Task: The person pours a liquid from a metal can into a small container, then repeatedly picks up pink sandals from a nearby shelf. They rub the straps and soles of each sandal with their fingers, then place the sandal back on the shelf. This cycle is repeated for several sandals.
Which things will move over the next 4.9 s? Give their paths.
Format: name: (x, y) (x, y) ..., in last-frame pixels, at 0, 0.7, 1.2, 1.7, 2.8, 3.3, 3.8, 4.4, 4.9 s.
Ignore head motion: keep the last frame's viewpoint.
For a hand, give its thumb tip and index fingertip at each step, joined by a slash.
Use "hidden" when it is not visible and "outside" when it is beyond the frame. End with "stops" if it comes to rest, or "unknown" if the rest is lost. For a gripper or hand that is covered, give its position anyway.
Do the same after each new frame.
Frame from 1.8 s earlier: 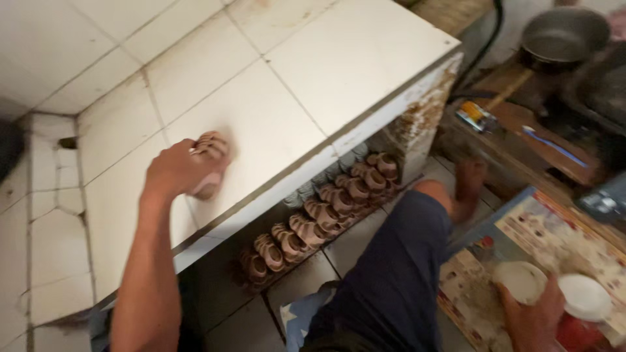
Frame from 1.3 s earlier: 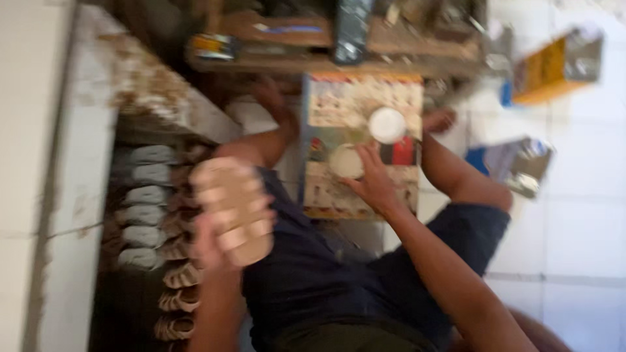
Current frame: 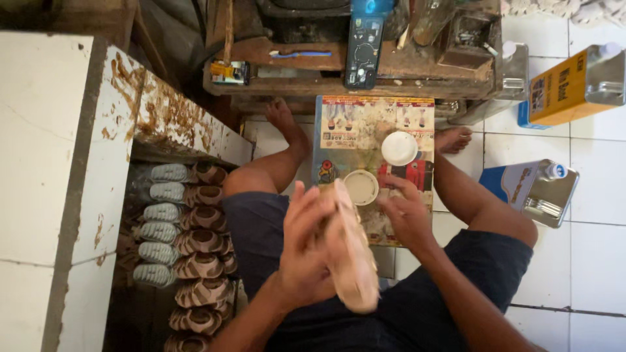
pink strappy sandal: (350, 246) (383, 292) (392, 296) (394, 284) (392, 266) (395, 263) (394, 255) (395, 249) (329, 240)
left hand: (360, 258)/(330, 210) (389, 337)/outside (398, 333)/outside (401, 311)/(410, 331) (398, 286)/(405, 295) (398, 277)/(410, 283) (396, 265)/(407, 258) (392, 262)/(405, 239) (345, 262)/(319, 223)
right hand: (378, 204)/(378, 200) (472, 302)/(407, 231) (459, 298)/(419, 247) (451, 335)/(411, 252) (454, 343)/(414, 265) (472, 340)/(422, 264) (451, 345)/(421, 264) (477, 314)/(427, 256) (358, 207)/(363, 186)

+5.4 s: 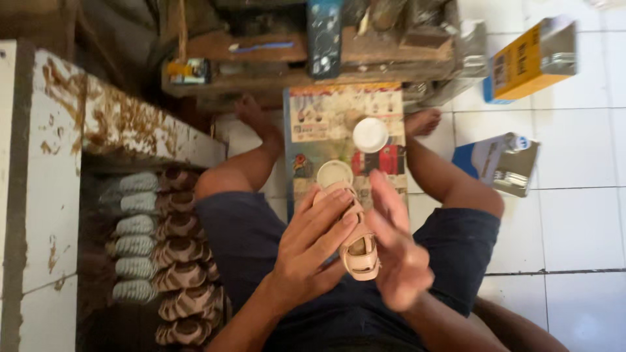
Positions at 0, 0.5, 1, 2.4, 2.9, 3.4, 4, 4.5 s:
pink strappy sandal: (352, 233) (370, 239) (372, 238) (367, 252) (306, 245) (349, 262) (368, 274) (368, 271)
left hand: (356, 249)/(353, 212) (363, 254)/(370, 207) (374, 265)/(370, 198) (375, 279)/(375, 216) (302, 252)/(299, 205) (358, 279)/(350, 206) (378, 279)/(373, 215) (379, 262)/(379, 220)
right hand: (426, 282)/(380, 230) (424, 273)/(385, 224) (404, 250)/(383, 218) (398, 254)/(385, 229) (336, 201)/(337, 174) (424, 260)/(378, 208) (425, 268)/(392, 222) (414, 268)/(398, 234)

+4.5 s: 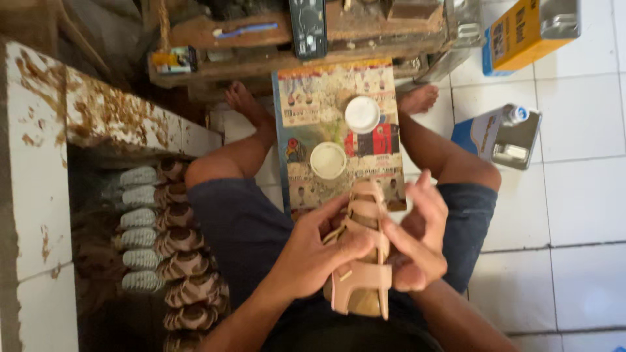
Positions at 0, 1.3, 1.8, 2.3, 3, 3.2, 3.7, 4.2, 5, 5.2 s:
pink strappy sandal: (361, 249) (358, 218) (358, 220) (365, 234) (366, 228) (351, 221) (275, 229) (284, 235) (293, 207) (303, 206)
left hand: (370, 240)/(371, 199) (351, 195)/(363, 180) (354, 194)/(372, 192) (360, 198)/(384, 208) (357, 209)/(367, 180) (354, 217)/(348, 176) (262, 221)/(266, 197) (268, 229)/(273, 204) (275, 191)/(288, 171) (289, 190)/(303, 170)
right hand: (405, 243)/(388, 212) (404, 294)/(381, 233) (423, 310)/(380, 249) (433, 328)/(383, 257) (433, 332)/(388, 255) (414, 286)/(372, 232) (429, 57)/(473, 23) outside (339, 182)/(340, 160) (358, 190)/(353, 175)

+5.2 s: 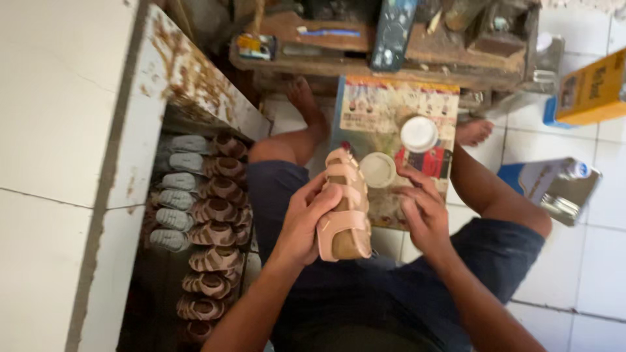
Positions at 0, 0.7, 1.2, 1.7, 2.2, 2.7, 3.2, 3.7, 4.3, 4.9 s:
pink strappy sandal: (344, 207) (378, 223) (385, 238) (393, 263) (404, 260) (416, 251) (412, 249) (421, 262) (411, 269) (318, 216)
left hand: (336, 188)/(350, 173) (386, 216)/(379, 178) (395, 235)/(392, 185) (406, 279)/(410, 204) (415, 292)/(423, 205) (413, 292)/(427, 207) (392, 272)/(426, 221) (407, 266)/(436, 255) (403, 287)/(429, 304) (283, 184)/(331, 180)
right hand: (397, 205)/(394, 189) (432, 280)/(409, 230) (442, 303)/(408, 239) (461, 307)/(426, 240) (471, 303)/(435, 241) (463, 298)/(441, 244) (481, 336)/(444, 263) (470, 318)/(446, 259) (481, 327)/(430, 259) (366, 189)/(372, 165)

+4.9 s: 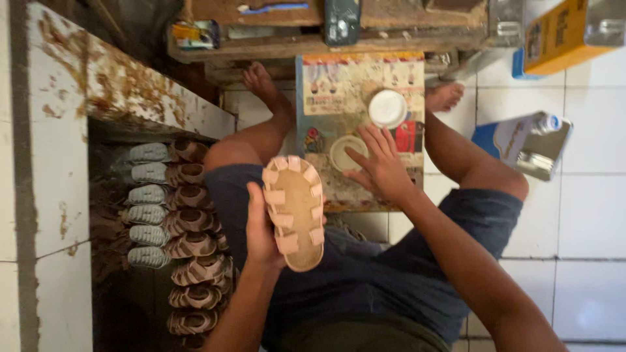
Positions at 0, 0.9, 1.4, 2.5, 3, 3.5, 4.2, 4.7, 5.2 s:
pink strappy sandal: (294, 212) (376, 204) (369, 227) (368, 241) (377, 233) (385, 250) (307, 210) (96, 131) outside
left hand: (251, 184)/(302, 172) (344, 161)/(380, 174) (341, 178)/(359, 197) (370, 260)/(370, 182) (369, 256)/(370, 207) (377, 263)/(393, 271) (265, 170)/(309, 137) (244, 189)/(232, 169) (267, 267)/(268, 257)
right hand: (344, 175)/(346, 149) (370, 313)/(366, 231) (365, 297)/(378, 202) (414, 283)/(391, 214) (428, 292)/(403, 234) (491, 307)/(426, 245) (331, 276)/(374, 156) (228, 152)/(148, 12) (101, 81)/outside

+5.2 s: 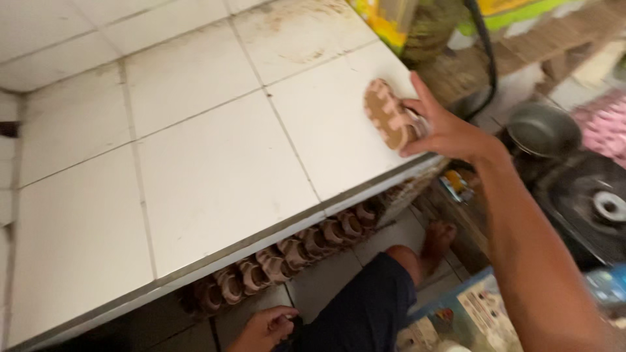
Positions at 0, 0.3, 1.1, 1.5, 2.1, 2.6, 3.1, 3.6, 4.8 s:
pink strappy sandal: (207, 294) (207, 294) (207, 294) (206, 288) (186, 293) (338, 248) outside outside outside
left hand: (296, 318)/(302, 311) (277, 317)/(282, 307) (275, 301)/(274, 301) (216, 276)/(207, 277) (196, 267)/(179, 269) (308, 230)/(337, 223) outside/(448, 345) outside outside
right hand: (400, 155)/(416, 69) (398, 156)/(413, 71) (469, 263)/(523, 249) outside outside (419, 351)/(448, 335) outside outside outside

